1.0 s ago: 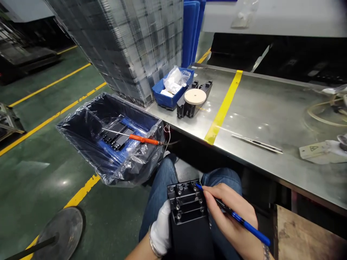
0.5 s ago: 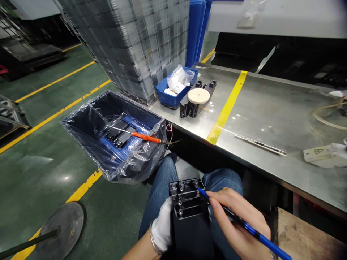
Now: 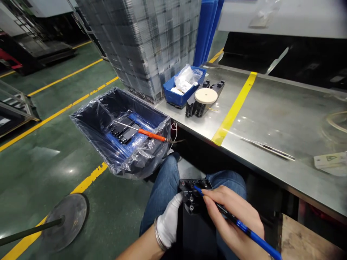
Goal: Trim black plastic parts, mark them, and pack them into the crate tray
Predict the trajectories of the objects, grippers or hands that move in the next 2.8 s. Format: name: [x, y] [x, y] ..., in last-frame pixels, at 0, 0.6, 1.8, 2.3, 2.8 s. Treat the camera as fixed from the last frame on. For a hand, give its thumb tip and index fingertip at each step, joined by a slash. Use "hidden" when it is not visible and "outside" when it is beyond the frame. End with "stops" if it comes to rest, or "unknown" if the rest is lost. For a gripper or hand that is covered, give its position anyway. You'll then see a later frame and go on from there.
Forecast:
black plastic housing: [196, 219] [198, 221] [188, 219] [187, 218] hidden
blue pen-shaped tool: [236, 222] [223, 212] [232, 233] [236, 232] [249, 234]
left hand: [188, 191]/[205, 197] [191, 191]/[207, 201] [180, 188]/[200, 199] [183, 191]/[197, 197] unknown
right hand: [207, 199]/[201, 198] [199, 195]/[194, 193] [212, 216]/[206, 211] [211, 209]/[205, 203] [219, 205]/[214, 202]

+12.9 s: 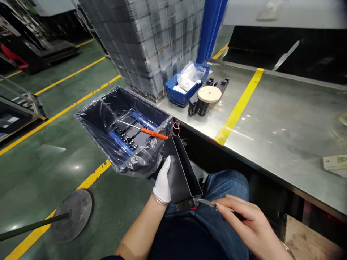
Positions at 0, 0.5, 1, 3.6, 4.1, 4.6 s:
black plastic housing: [182, 173] [182, 177] [193, 202] [190, 216] [188, 197] [188, 189]
slim metal trimming knife: [218, 207] [217, 218] [220, 186] [219, 207] [211, 186] [227, 184]
left hand: [171, 156]/[184, 157] [170, 161]/[180, 162] [194, 176]/[205, 186] [188, 180]/[203, 193] [168, 180]/[182, 178] [190, 201]/[189, 172]
right hand: [218, 206]/[214, 210] [212, 217]/[214, 227] [207, 182]/[213, 194] [223, 208]/[214, 203] [215, 193]/[207, 185] [227, 188]/[221, 179]

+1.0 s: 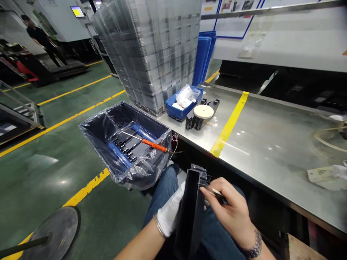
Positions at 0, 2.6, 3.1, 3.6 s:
black plastic housing: [191, 211] [188, 226] [186, 207] [186, 197]
slim metal trimming knife: [215, 192] [215, 213] [207, 193] [221, 191]
left hand: [192, 184]/[202, 195] [186, 190]/[200, 202] [166, 189]/[180, 188] [188, 208]/[187, 181]
right hand: [203, 189]/[209, 200] [218, 213]/[210, 210] [210, 199]/[203, 192] [221, 194]/[215, 186]

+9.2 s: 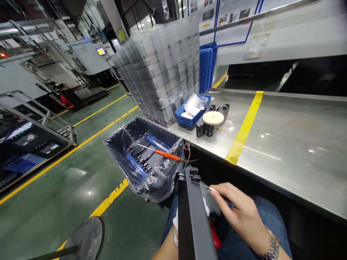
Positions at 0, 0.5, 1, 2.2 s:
slim metal trimming knife: [216, 191] [220, 189] [241, 200] [227, 218]
right hand: [215, 192]/[212, 191] [220, 192]/[216, 191] [238, 202]/[235, 205] [226, 218]/[220, 219]

